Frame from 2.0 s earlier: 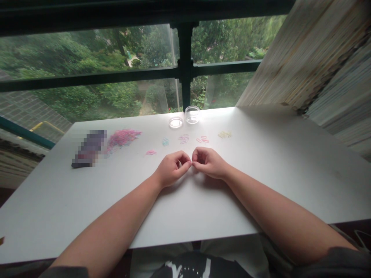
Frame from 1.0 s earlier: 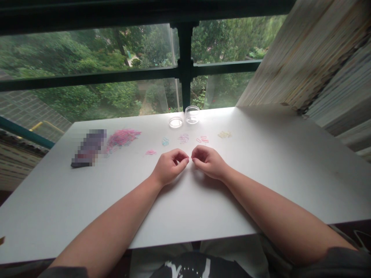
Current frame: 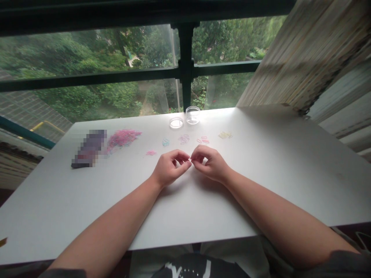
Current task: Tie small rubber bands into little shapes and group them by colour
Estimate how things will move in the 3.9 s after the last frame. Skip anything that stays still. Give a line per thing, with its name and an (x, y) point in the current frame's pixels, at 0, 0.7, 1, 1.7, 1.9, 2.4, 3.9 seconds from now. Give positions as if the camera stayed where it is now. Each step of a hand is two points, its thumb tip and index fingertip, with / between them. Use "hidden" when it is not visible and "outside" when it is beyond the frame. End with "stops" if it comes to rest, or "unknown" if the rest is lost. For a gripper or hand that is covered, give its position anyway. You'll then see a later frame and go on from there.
small pink rubber band: (191, 161) (190, 161) (190, 161) (189, 162) (190, 161) (189, 161) (178, 161)
left hand: (191, 164)/(189, 160) (190, 161)/(189, 161) (189, 161)/(187, 163) (190, 162)/(188, 163) (189, 162)/(188, 164) (187, 160)/(186, 163) (173, 162)/(174, 163)

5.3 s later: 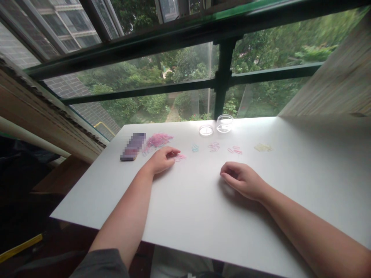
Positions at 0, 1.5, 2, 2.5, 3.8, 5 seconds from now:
small light blue rubber band: hidden hidden hidden hidden (144, 156) (222, 169)
left hand: (174, 161)/(180, 153) (174, 155)/(171, 162) (148, 160)/(145, 155) (146, 158)/(145, 155) (142, 158)/(143, 157) (220, 171)/(221, 170)
right hand: (223, 176)/(225, 179) (223, 175)/(226, 180) (222, 175)/(227, 180) (222, 175)/(226, 180) (223, 175)/(226, 178) (225, 171)/(223, 168)

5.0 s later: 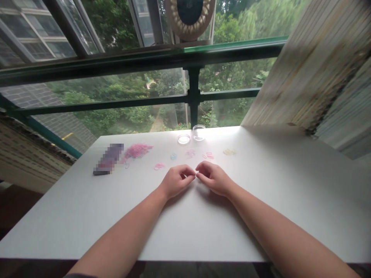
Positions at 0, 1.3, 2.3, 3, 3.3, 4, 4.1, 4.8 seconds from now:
small light blue rubber band: (196, 175) (195, 174) (195, 177) (195, 179) (195, 179) (194, 177) (194, 177) (165, 153)
left hand: (194, 177)/(195, 176) (192, 177)/(192, 175) (193, 178)/(192, 179) (194, 180)/(193, 181) (193, 180)/(192, 181) (193, 179)/(191, 180) (193, 179)/(191, 180) (164, 153)/(164, 153)
right hand: (198, 176)/(197, 173) (200, 177)/(199, 179) stops

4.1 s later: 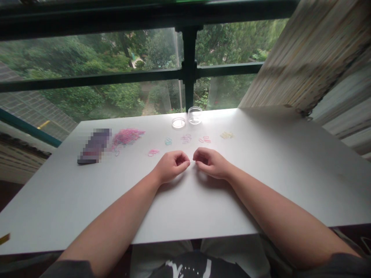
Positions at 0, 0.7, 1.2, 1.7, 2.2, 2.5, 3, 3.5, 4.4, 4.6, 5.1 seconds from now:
small light blue rubber band: (191, 161) (159, 137) (165, 140) hidden hidden hidden hidden hidden hidden hidden hidden
small pale pink rubber band: hidden hidden hidden hidden hidden hidden hidden hidden (161, 153) (191, 150) (189, 157)
left hand: (190, 164)/(188, 165) (157, 137)/(158, 138) (165, 139)/(166, 140) (152, 141)/(152, 142) (194, 163)/(191, 166) (193, 161)/(191, 163) (175, 154)/(176, 155) (115, 159)/(114, 157) (159, 153)/(161, 153) (189, 152)/(189, 151) (187, 158)/(185, 157)
right hand: (199, 164)/(196, 162) (199, 163)/(195, 163) (198, 163)/(195, 163) (198, 164)/(195, 164) (195, 162)/(196, 162) (198, 158)/(194, 160) (196, 158)/(194, 159) (194, 160)/(195, 161) (194, 162)/(194, 162) (195, 160)/(193, 155) (192, 160)/(193, 160)

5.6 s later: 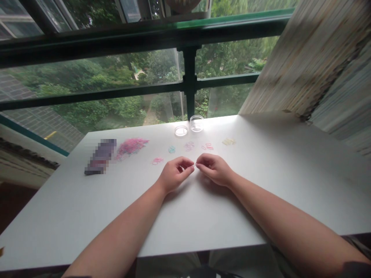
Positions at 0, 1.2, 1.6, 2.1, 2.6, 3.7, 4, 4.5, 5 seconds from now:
small pale pink rubber band: (195, 165) (196, 170) (196, 170) (196, 170) (194, 173) (130, 149) (130, 151) (197, 170) (199, 162)
left hand: (194, 169)/(193, 165) (196, 173)/(196, 173) (195, 171)/(195, 171) (196, 172)/(196, 171) (192, 174)/(192, 174) (130, 150)/(130, 149) (129, 151)/(131, 149) (198, 174)/(198, 168) (198, 162)/(200, 163)

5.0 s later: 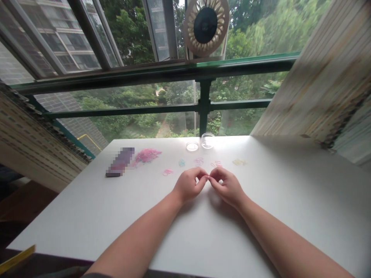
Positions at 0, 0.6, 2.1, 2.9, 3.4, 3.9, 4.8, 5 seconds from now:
left hand: (207, 178)/(209, 179) (202, 180)/(203, 180) (201, 181)/(200, 185) (201, 180)/(201, 184) (203, 185)/(204, 180) (201, 180)/(201, 180) (199, 175)/(198, 177) (199, 176)/(198, 178)
right hand: (209, 178)/(212, 180) (210, 180)/(209, 181) (207, 184)/(205, 182) (207, 183)/(205, 184) (207, 182)/(206, 183) (206, 182)/(205, 184) (206, 179)/(204, 179) (206, 180)/(204, 180)

